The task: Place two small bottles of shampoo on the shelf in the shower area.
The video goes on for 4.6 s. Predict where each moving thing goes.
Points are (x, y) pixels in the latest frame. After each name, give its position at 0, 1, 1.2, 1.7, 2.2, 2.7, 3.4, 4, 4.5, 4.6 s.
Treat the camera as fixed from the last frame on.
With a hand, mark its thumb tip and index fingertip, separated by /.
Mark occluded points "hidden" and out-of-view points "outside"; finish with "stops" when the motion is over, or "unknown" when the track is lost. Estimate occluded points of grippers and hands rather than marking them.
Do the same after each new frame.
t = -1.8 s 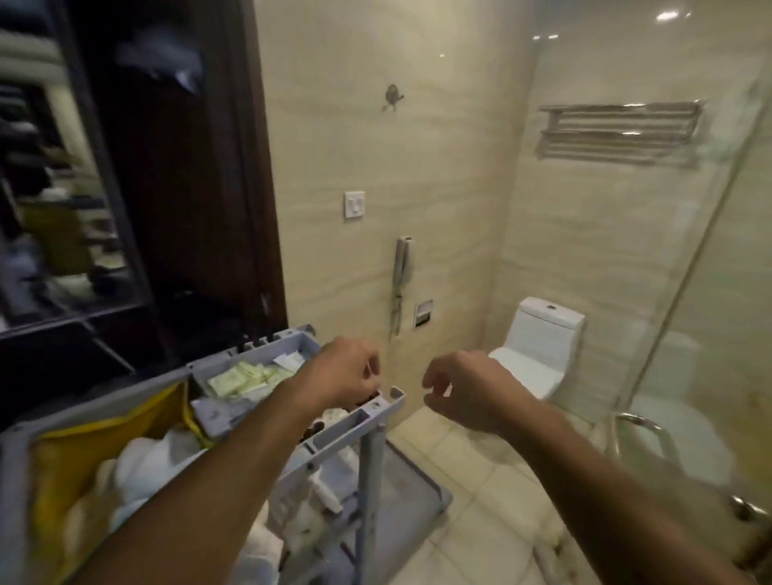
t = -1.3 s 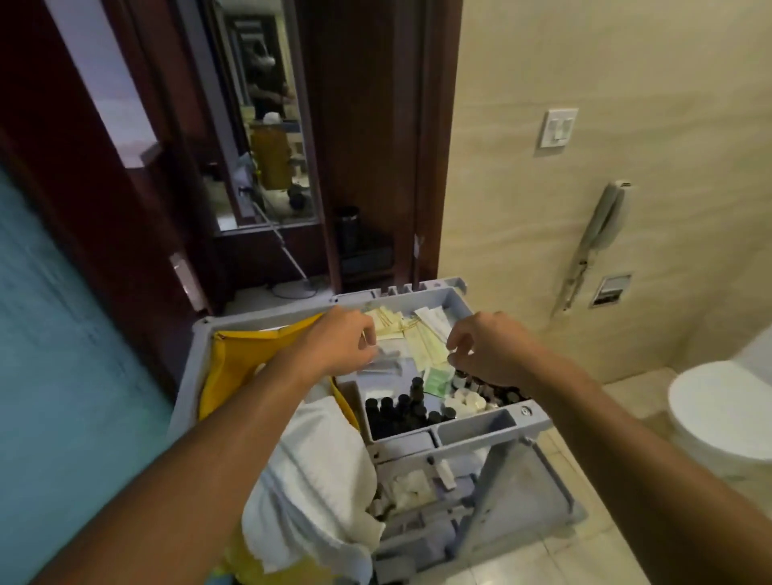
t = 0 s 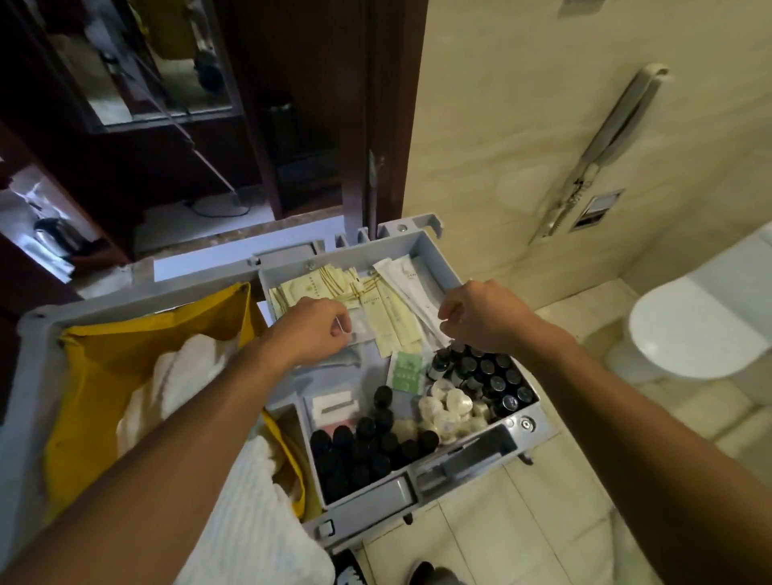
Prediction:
small dark bottle with white label: (382, 399) (372, 391) (365, 383) (355, 366) (352, 367) (409, 370) hidden hidden hidden hidden
small dark bottle with white label: (384, 421) (384, 421) (382, 416) (382, 413) (409, 357) (494, 365) hidden hidden hidden hidden
left hand: (346, 335)/(348, 331) (375, 381)/(386, 381) (370, 385)/(381, 375) (336, 352)/(344, 341) (348, 336)/(371, 325) (434, 335)/(465, 322) unknown
right hand: (445, 323)/(438, 317) (394, 412)/(384, 397) (399, 416)/(364, 408) (386, 416)/(371, 404) (398, 323)/(393, 341) (493, 323)/(465, 327) unknown

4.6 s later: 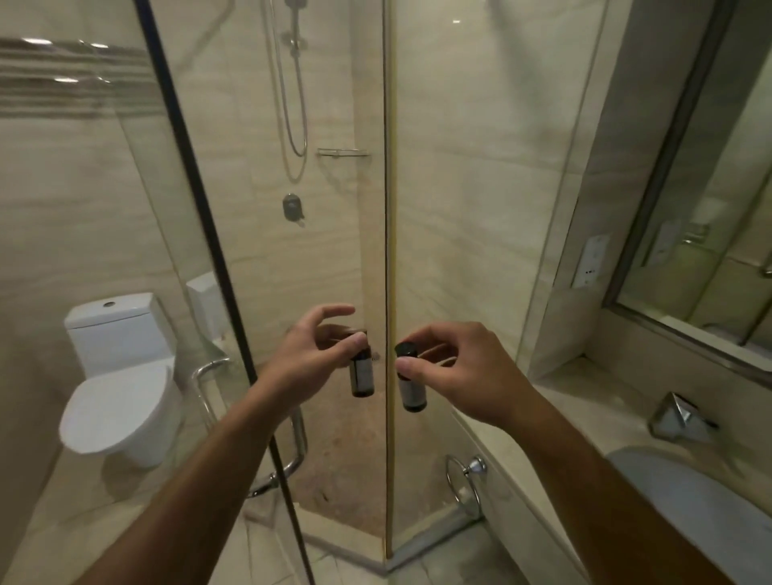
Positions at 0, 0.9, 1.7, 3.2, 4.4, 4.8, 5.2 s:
small dark bottle with white label: (361, 368) (262, 361) (224, 284) (327, 167) (340, 137) (344, 142) (345, 146)
small dark bottle with white label: (411, 380) (295, 350) (255, 278) (339, 166) (349, 134) (353, 142) (352, 145)
left hand: (364, 341)/(357, 309) (269, 334)/(256, 301) (212, 264)/(214, 256) (327, 157)/(329, 156) (339, 131)/(341, 127) (343, 136)/(345, 131) (345, 140)/(347, 135)
right hand: (396, 360)/(396, 350) (283, 333)/(288, 325) (253, 261)/(249, 258) (338, 155)/(338, 153) (350, 127)/(347, 123) (354, 136)/(351, 132) (353, 139)/(350, 136)

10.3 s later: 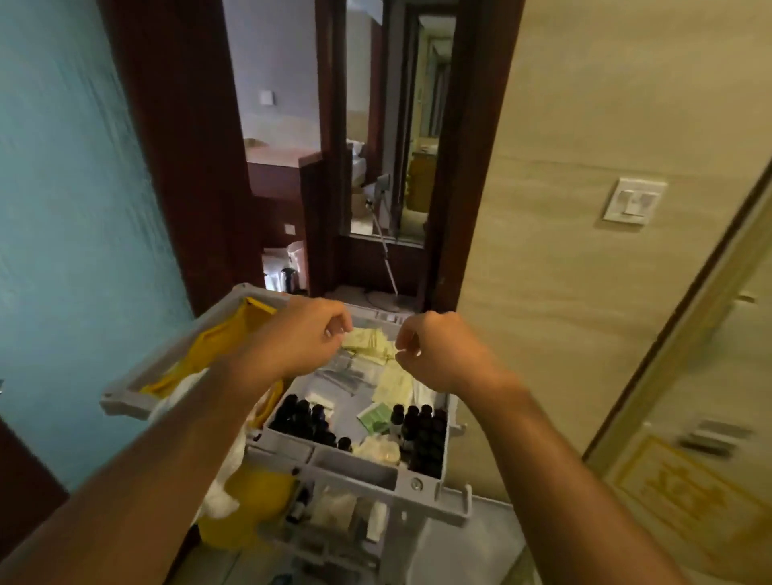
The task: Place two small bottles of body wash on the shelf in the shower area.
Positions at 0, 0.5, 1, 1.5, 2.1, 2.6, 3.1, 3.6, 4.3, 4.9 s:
small dark bottle with pale blue label: (397, 419) (397, 419) (397, 419) (397, 417) (384, 322) (380, 233) (403, 222) (657, 462) hidden hidden
small dark bottle with pale blue label: hidden hidden hidden (411, 426) (400, 324) (405, 231) (414, 219) outside hidden hidden
left hand: (341, 332)/(351, 329) (391, 375)/(399, 375) (395, 402)/(403, 392) (397, 420)/(406, 408) (382, 307)/(395, 307) (381, 208)/(400, 207) (405, 183)/(438, 161) (694, 368)/outside unknown
right hand: (399, 353)/(396, 347) (429, 405)/(421, 406) (414, 415)/(417, 416) (406, 426)/(413, 411) (411, 311)/(412, 309) (422, 205)/(404, 197) (419, 174)/(438, 173) unknown

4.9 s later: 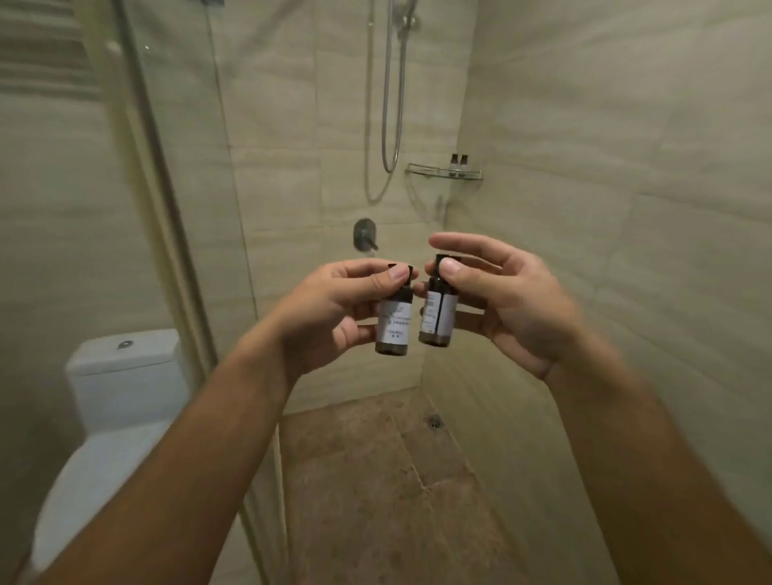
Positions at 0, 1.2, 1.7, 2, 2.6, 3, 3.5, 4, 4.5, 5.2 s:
small dark bottle with pale blue label: (394, 314) (440, 189) (434, 171) (421, 162) (432, 151) (435, 158) (435, 165) stops
small dark bottle with pale blue label: (439, 304) (460, 184) (447, 172) (434, 160) (439, 146) (443, 155) (442, 162) stops
left hand: (403, 278)/(415, 278) (445, 170)/(447, 174) (437, 157)/(441, 158) (423, 150)/(427, 148) (433, 141)/(436, 136) (437, 149)/(439, 146) (436, 157)/(439, 153) (436, 158)/(439, 152) (439, 137)/(443, 133) (496, 148)/(499, 146)
right hand: (444, 270)/(430, 246) (452, 168)/(457, 169) (443, 160)/(449, 161) (434, 149)/(438, 149) (436, 138)/(441, 137) (437, 150)/(442, 147) (436, 157)/(442, 155) (437, 156)/(442, 152) (445, 144)/(449, 146) (502, 153)/(508, 155)

